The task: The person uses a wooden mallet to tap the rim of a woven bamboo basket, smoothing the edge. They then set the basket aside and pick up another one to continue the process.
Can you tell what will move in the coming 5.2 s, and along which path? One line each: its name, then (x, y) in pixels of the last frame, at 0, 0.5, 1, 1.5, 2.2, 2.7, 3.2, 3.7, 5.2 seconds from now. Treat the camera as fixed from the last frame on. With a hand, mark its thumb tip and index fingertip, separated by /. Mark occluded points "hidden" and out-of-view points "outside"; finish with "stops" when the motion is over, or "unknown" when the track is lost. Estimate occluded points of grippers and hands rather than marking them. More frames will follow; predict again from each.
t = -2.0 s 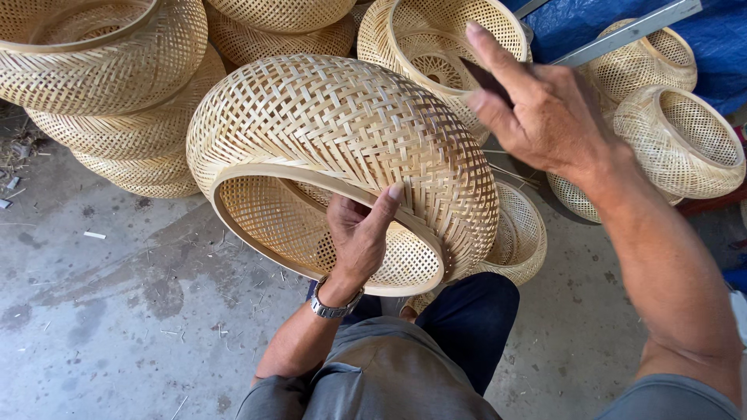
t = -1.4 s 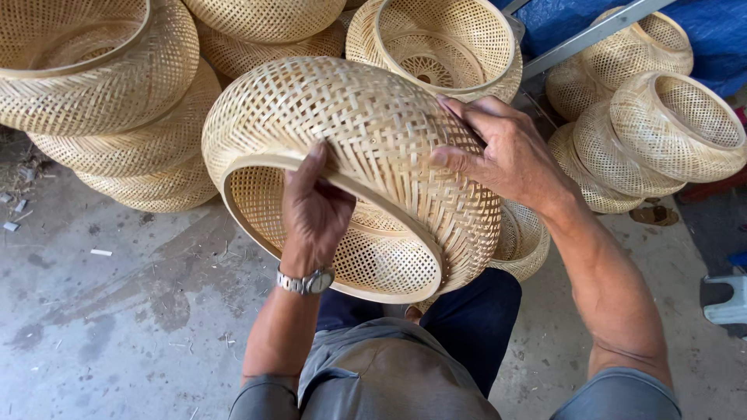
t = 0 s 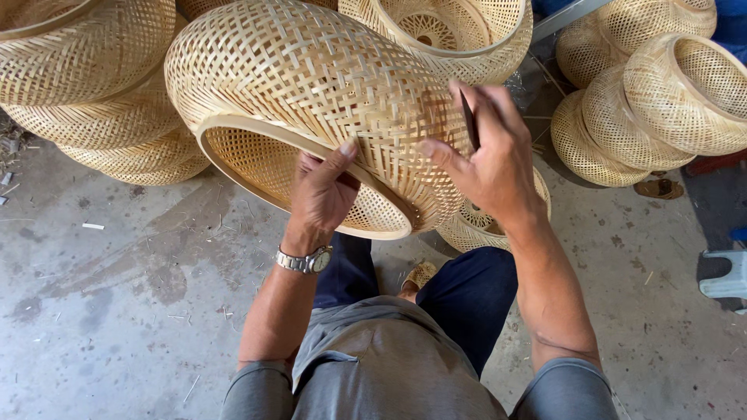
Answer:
dark-bladed knife with wooden handle: (472, 128) (478, 121) (478, 136) (438, 155) (453, 150) (487, 128) (458, 153) (511, 79) (495, 163)
left hand: (349, 148)/(347, 126) (301, 142)/(307, 138) (307, 120)/(312, 104) (312, 123)/(316, 108) (306, 123)/(309, 107) (286, 126)/(293, 112) (286, 131)/(293, 112) (275, 126)/(282, 111) (285, 118)/(295, 113)
right hand: (422, 151)/(456, 92) (432, 168)/(463, 81) (477, 138)/(483, 87) (423, 169)/(438, 107) (417, 150)/(416, 116) (483, 129)/(494, 82) (415, 156)/(402, 110) (501, 85)/(512, 48) (432, 163)/(412, 111)

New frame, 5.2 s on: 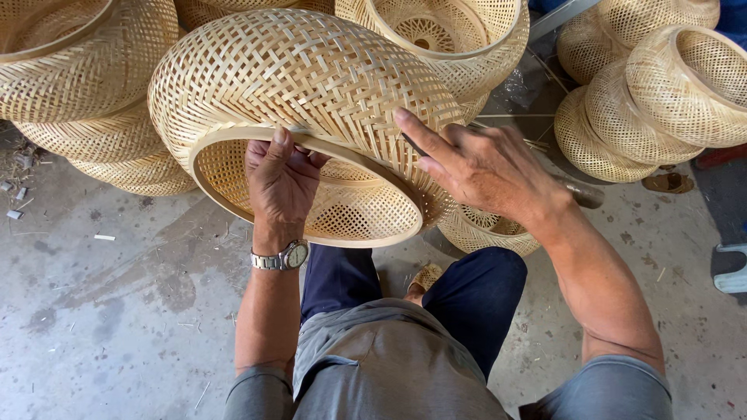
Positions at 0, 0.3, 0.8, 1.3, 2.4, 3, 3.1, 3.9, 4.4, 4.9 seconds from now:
large round woven bamboo basket: (306, 124) (307, 124) (305, 126) (305, 128) (320, 136) stops
dark-bladed knife with wooden handle: (484, 167) (490, 202) (445, 152) (423, 132) (457, 85) (445, 109) (451, 111) (416, 134) stops
left hand: (277, 127)/(287, 122) (274, 127)/(284, 120) (282, 132)/(290, 124) (295, 139)/(304, 137) (321, 159)/(334, 150) (302, 159)/(315, 142) (287, 151)/(301, 135) (317, 148)/(326, 141) stops
right hand: (424, 168)/(401, 117) (409, 187)/(376, 167) (415, 160)/(425, 113) (405, 138)/(415, 107) (407, 116)/(427, 58) (400, 154)/(442, 76) (407, 153)/(446, 78) (385, 155)/(391, 115) (387, 154)/(391, 118) (388, 147)/(390, 119)

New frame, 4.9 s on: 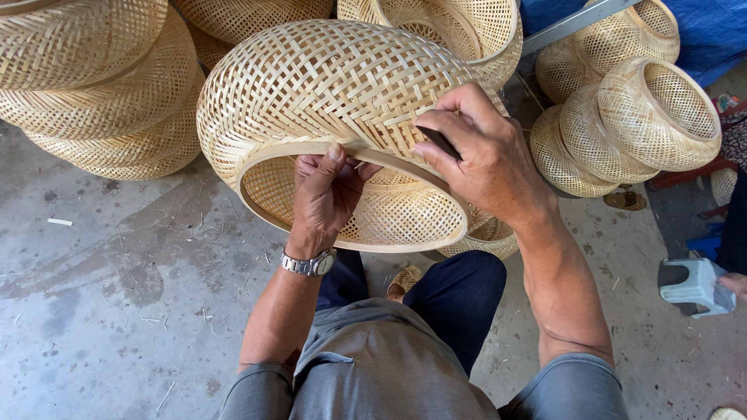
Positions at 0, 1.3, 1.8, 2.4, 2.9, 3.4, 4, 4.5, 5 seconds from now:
large round woven bamboo basket: (350, 133) (377, 144) (376, 125) (349, 120) (337, 117) (327, 116) stops
dark-bladed knife with wooden handle: (445, 145) (528, 109) (560, 166) (504, 141) (498, 135) (511, 170) (532, 162) (535, 159) (524, 174)
left hand: (335, 147)/(348, 139) (297, 162)/(314, 138) (347, 87)/(354, 92) (336, 105)/(348, 102) (323, 115)/(333, 114) (312, 108)/(324, 109) (313, 117)/(324, 115) (311, 118)/(324, 119) (310, 122)/(323, 120)
right hand: (416, 151)/(423, 123) (481, 131)/(492, 83) (518, 144)/(511, 120) (460, 148)/(481, 94) (482, 137)/(505, 85) (459, 158)/(468, 98) (453, 155)/(448, 89) (443, 162)/(425, 111) (451, 160)/(429, 131)

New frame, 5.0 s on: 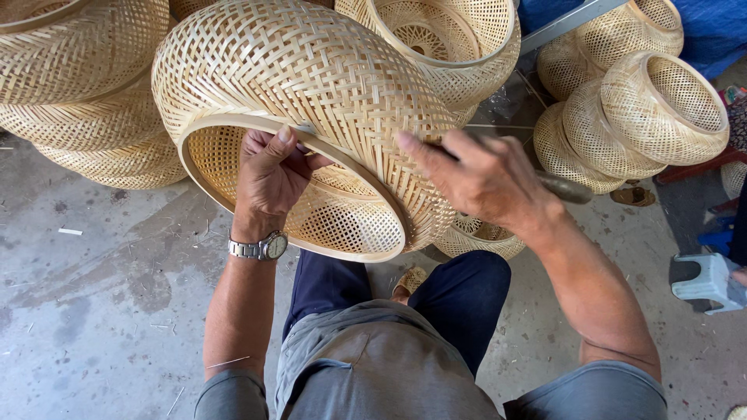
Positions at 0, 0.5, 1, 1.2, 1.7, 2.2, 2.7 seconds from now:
large round woven bamboo basket: (305, 126) (305, 126) (319, 132) (311, 126) (306, 125) (298, 127) (306, 127)
dark-bladed knife with wooden handle: (496, 167) (496, 163) (509, 209) (513, 201) (457, 122) (425, 126) (441, 129)
left hand: (287, 130)/(300, 127) (288, 129)/(303, 127) (294, 147)/(306, 141) (288, 133)/(299, 132) (318, 146)/(328, 144) (326, 155)/(335, 147) (303, 152)/(309, 139)
right hand: (426, 158)/(399, 131) (417, 162)/(394, 113) (437, 186)/(403, 164) (453, 184)/(438, 154) (420, 127)/(443, 85) (410, 135)/(430, 86) (424, 135)/(444, 86)

